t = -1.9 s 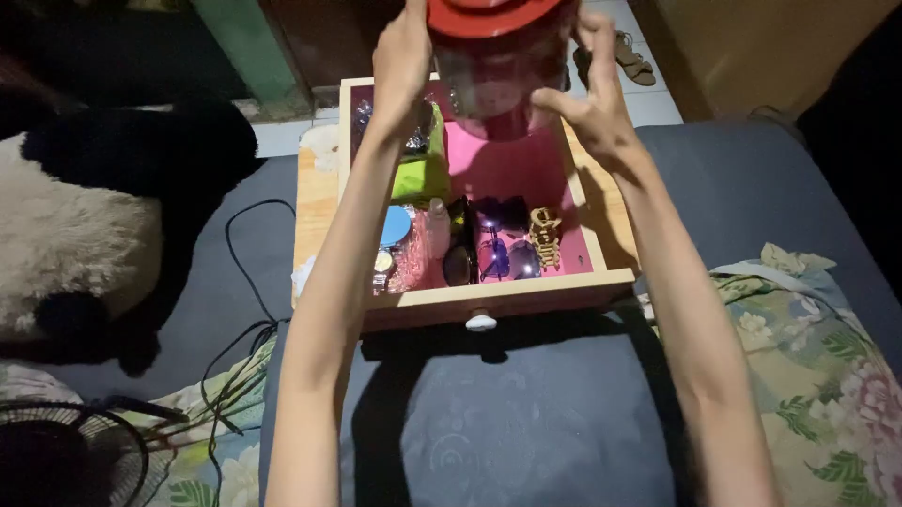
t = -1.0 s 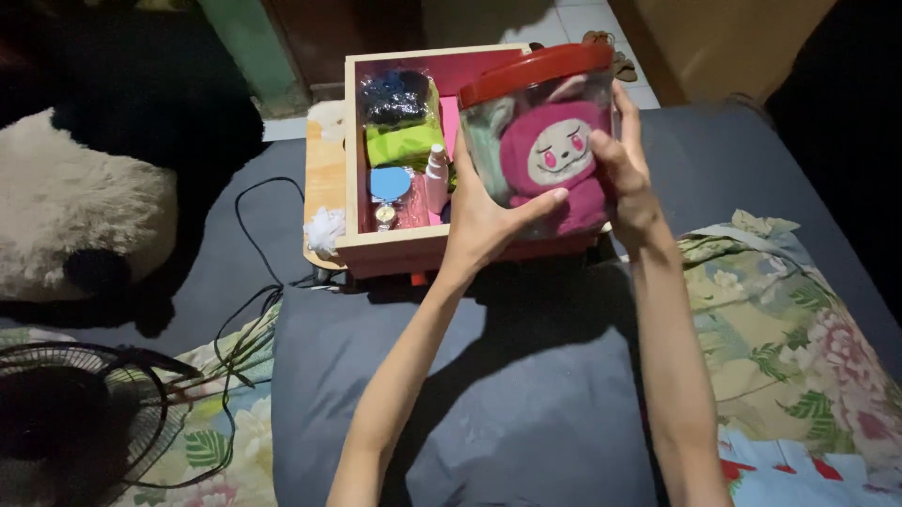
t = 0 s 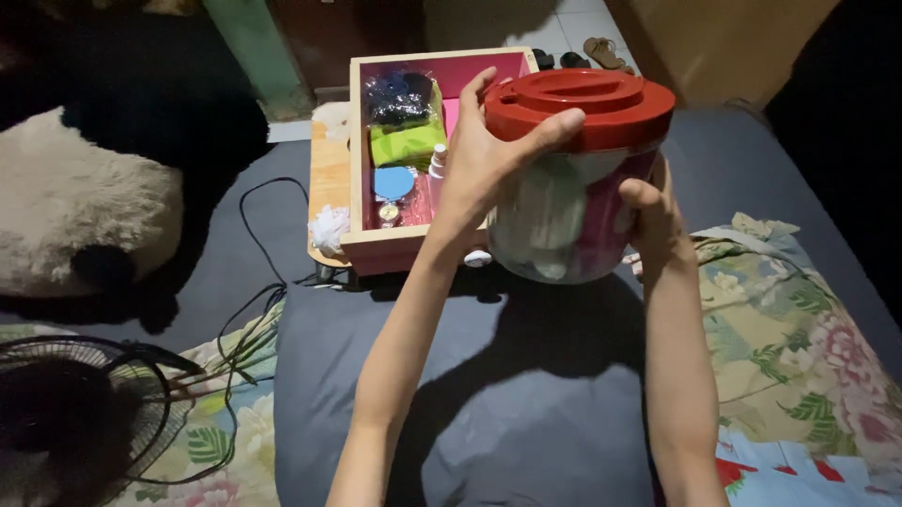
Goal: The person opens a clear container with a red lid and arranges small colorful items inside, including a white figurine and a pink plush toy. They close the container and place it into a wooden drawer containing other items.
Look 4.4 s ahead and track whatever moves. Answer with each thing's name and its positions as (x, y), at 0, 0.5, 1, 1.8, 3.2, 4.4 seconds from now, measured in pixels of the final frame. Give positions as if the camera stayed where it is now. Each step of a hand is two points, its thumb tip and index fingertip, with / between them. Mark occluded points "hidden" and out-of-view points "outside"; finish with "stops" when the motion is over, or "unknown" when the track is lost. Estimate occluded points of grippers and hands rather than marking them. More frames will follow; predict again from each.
clear plastic container: (567, 204) (581, 198) (634, 75) (484, 86) (483, 102) (479, 99)
red round lid: (579, 104) (605, 98) (729, 2) (491, 28) (491, 47) (483, 45)
left hand: (567, 124)/(490, 69) (574, 110)/(531, 48) (384, 146)/(381, 139) (396, 183)/(365, 165) (438, 212)/(381, 180) (434, 208)/(379, 180)
right hand: (613, 190)/(594, 113) (662, 174)/(636, 198) (710, 65)/(668, 38) (480, 99)/(541, 32) (513, 101)/(482, 61) (461, 101)/(470, 44)

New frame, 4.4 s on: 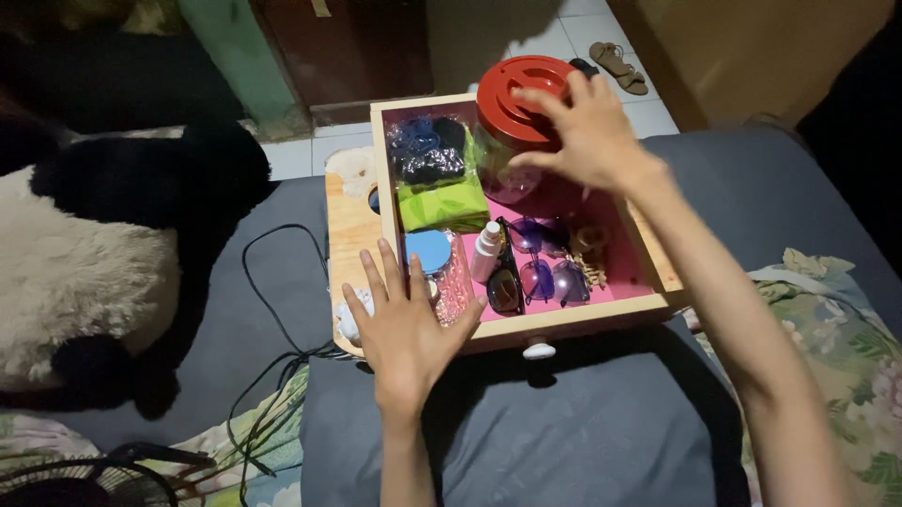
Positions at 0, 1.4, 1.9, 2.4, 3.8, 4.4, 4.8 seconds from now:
clear plastic container: (524, 161) (524, 161) (530, 156) (563, 123) outside (500, 466) (541, 492)
red round lid: (530, 97) (530, 97) (536, 98) (609, 77) (575, 500) (621, 430) (598, 435)
left hand: (484, 298)/(411, 257) (484, 299)/(414, 254) (484, 298)/(415, 256) (440, 284)/(422, 256) outside/(468, 436) (408, 480)/(469, 426) (438, 501)/(451, 448)
right hand: (506, 165)/(513, 95) (553, 151)/(539, 113) (566, 162)/(554, 109) (599, 147)/(637, 83) outside/(576, 453) (701, 422)/(621, 382) (644, 454)/(608, 415)

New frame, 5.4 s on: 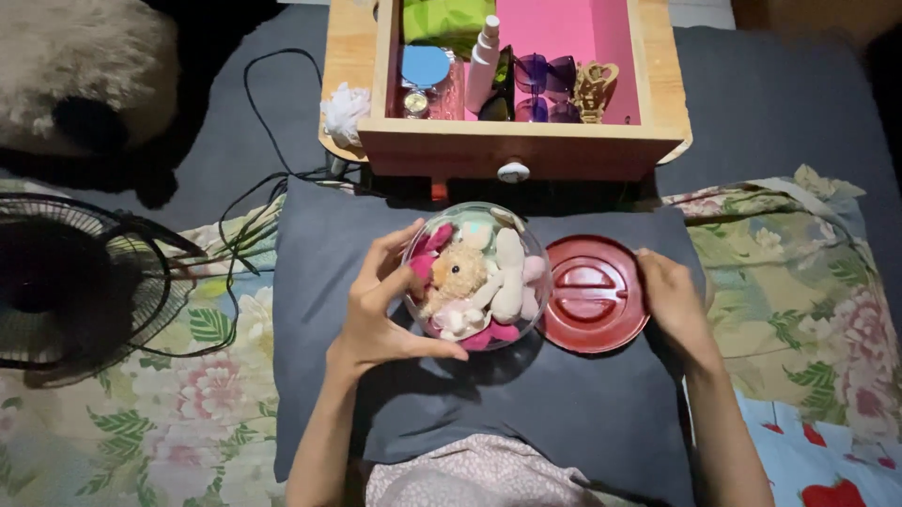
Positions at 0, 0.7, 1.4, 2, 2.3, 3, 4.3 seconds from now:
clear plastic container: (476, 277) (462, 226) stops
red round lid: (591, 293) (575, 277) stops
white bunny figurine: (506, 276) (506, 276) (589, 173) (536, 178) (550, 173) (558, 159) (495, 185)
tan fluffy plush toy: (457, 273) (457, 268) (458, 264) (421, 199) (432, 270) (454, 338) hidden
left hand: (468, 358)/(419, 303) (474, 241)/(485, 232) (447, 272)/(463, 257) (414, 208)/(387, 183) (447, 288)/(466, 246) (434, 340)/(437, 343) (444, 358)/(452, 336)
right hand: (642, 253)/(626, 264) (548, 278)/(511, 252) (592, 220)/(607, 184) (558, 199)/(577, 154) (545, 220)/(592, 116) (560, 201)/(587, 152) (477, 252)/(469, 204)

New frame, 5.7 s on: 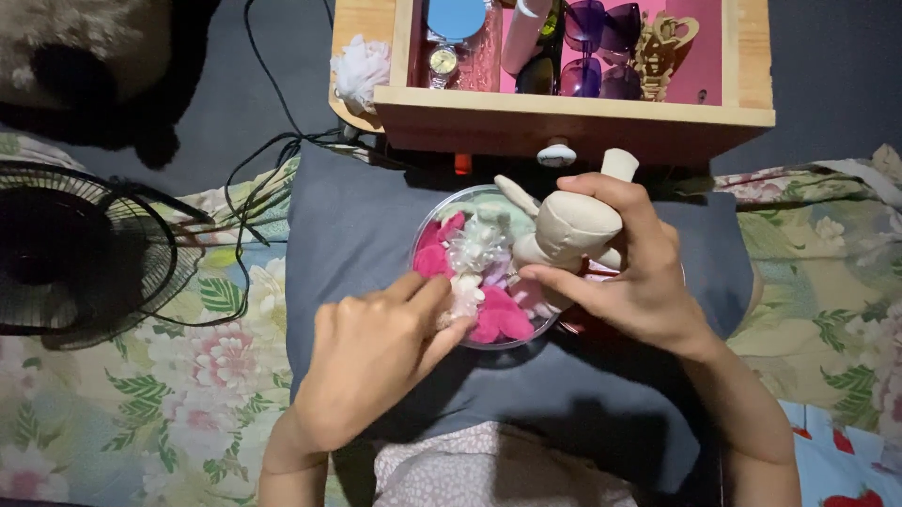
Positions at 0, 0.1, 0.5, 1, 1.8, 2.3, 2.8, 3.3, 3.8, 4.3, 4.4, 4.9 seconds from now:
white bunny figurine: (571, 228) (572, 225) (562, 233) (514, 223) (589, 218) (654, 201) (638, 205) (618, 191) (549, 260) (526, 256) (545, 255) (536, 212)
tan fluffy plush toy: hidden hidden hidden hidden (422, 283) (501, 291) (514, 287) (492, 281) stops
left hand: (475, 319)/(431, 299) (453, 312)/(431, 303) (451, 300)/(456, 311) (448, 278)/(439, 274) (405, 279)/(387, 257) (494, 311)/(493, 281) (488, 281)/(508, 268) (491, 268)/(485, 223) (500, 292)/(482, 244) (509, 291)/(491, 220) (506, 290)/(478, 234) (504, 265)/(492, 145)
right hand: (528, 279)/(568, 187) (525, 262)/(577, 186) (518, 243)/(572, 194) (489, 245)/(508, 190) (537, 244)/(616, 178) (600, 213)/(697, 159) (577, 220)/(691, 161) (597, 209)/(636, 133) (566, 299)/(542, 282) (546, 266)/(526, 285) (579, 251)/(535, 262) (529, 241)/(543, 166)

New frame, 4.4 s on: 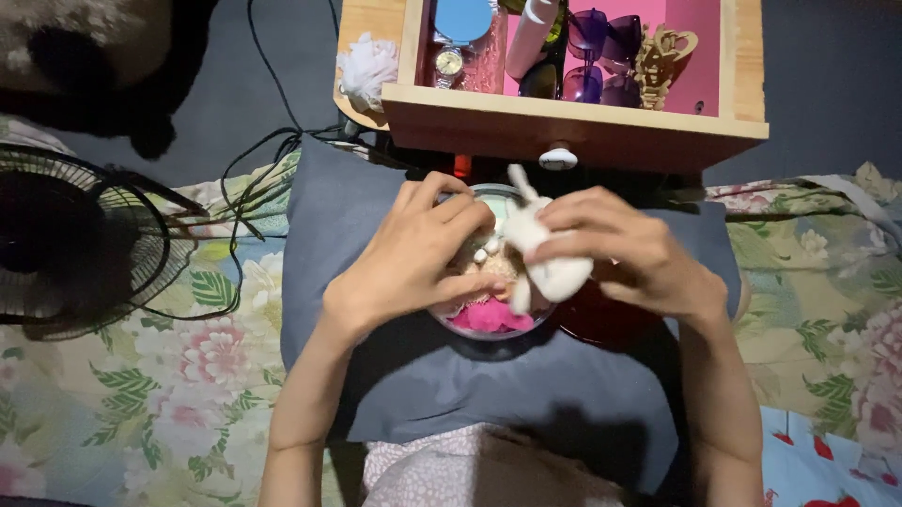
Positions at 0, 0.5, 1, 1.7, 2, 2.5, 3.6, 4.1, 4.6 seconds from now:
clear plastic container: (489, 263) (489, 263) (489, 263) (489, 263) (489, 263) (489, 263) (510, 259) (505, 276) (491, 270)
white bunny figurine: (547, 253) (541, 210) (508, 216) (534, 248) (535, 242) (520, 251) (534, 197) (606, 176) (532, 261)
left hand: (507, 287)/(481, 231) (506, 262)/(499, 143) (485, 217)/(509, 186) (489, 212)/(522, 191) (498, 222)/(503, 210) (493, 242)/(481, 241) (526, 340)/(477, 262) (506, 381)/(503, 270) (494, 364)/(493, 303)
right hand: (580, 251)/(537, 259) (532, 239)/(549, 165) (525, 244)/(507, 205) (539, 290)/(532, 239) (550, 273)/(541, 244) (521, 270)/(549, 238) (553, 226)/(536, 165) (594, 198)/(620, 145) (513, 280)/(514, 247)

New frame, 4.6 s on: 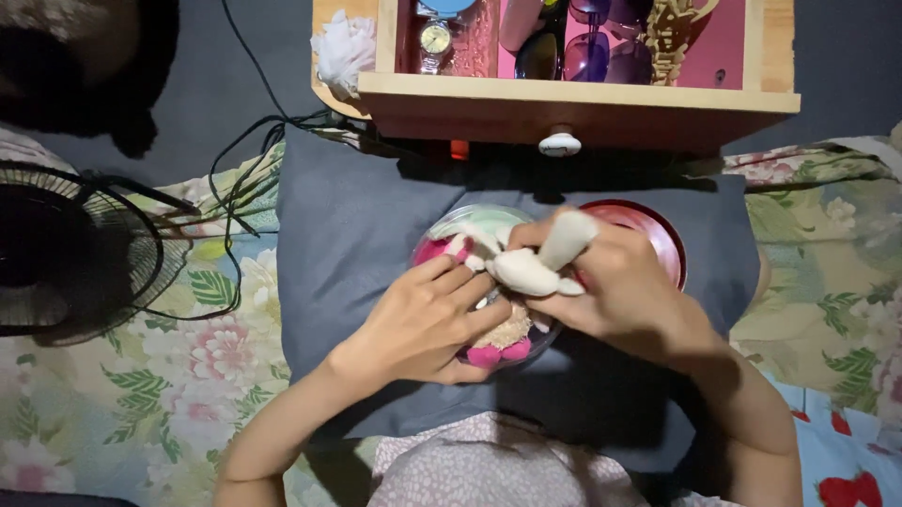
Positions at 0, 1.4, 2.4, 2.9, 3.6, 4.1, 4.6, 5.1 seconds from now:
clear plastic container: (486, 286) (479, 281) (477, 276) (478, 278) (475, 282) (476, 276) (491, 268) (498, 270)
white bunny figurine: (533, 268) (506, 257) (488, 266) (470, 275) (464, 263) (460, 257) (486, 248) hidden
left hand: (497, 368)/(494, 307) (485, 346)/(519, 295) (471, 346)/(509, 290) (465, 352)/(479, 314) (469, 359)/(489, 327) (470, 352)/(504, 302) (480, 314)/(490, 176) (497, 318)/(508, 173)
right hand: (513, 288)/(512, 253) (496, 268)/(493, 246) (509, 256)/(483, 239) (479, 250)/(482, 261) (491, 285)/(488, 282) (497, 268)/(472, 252) (529, 314)/(523, 184) (524, 299)/(526, 190)

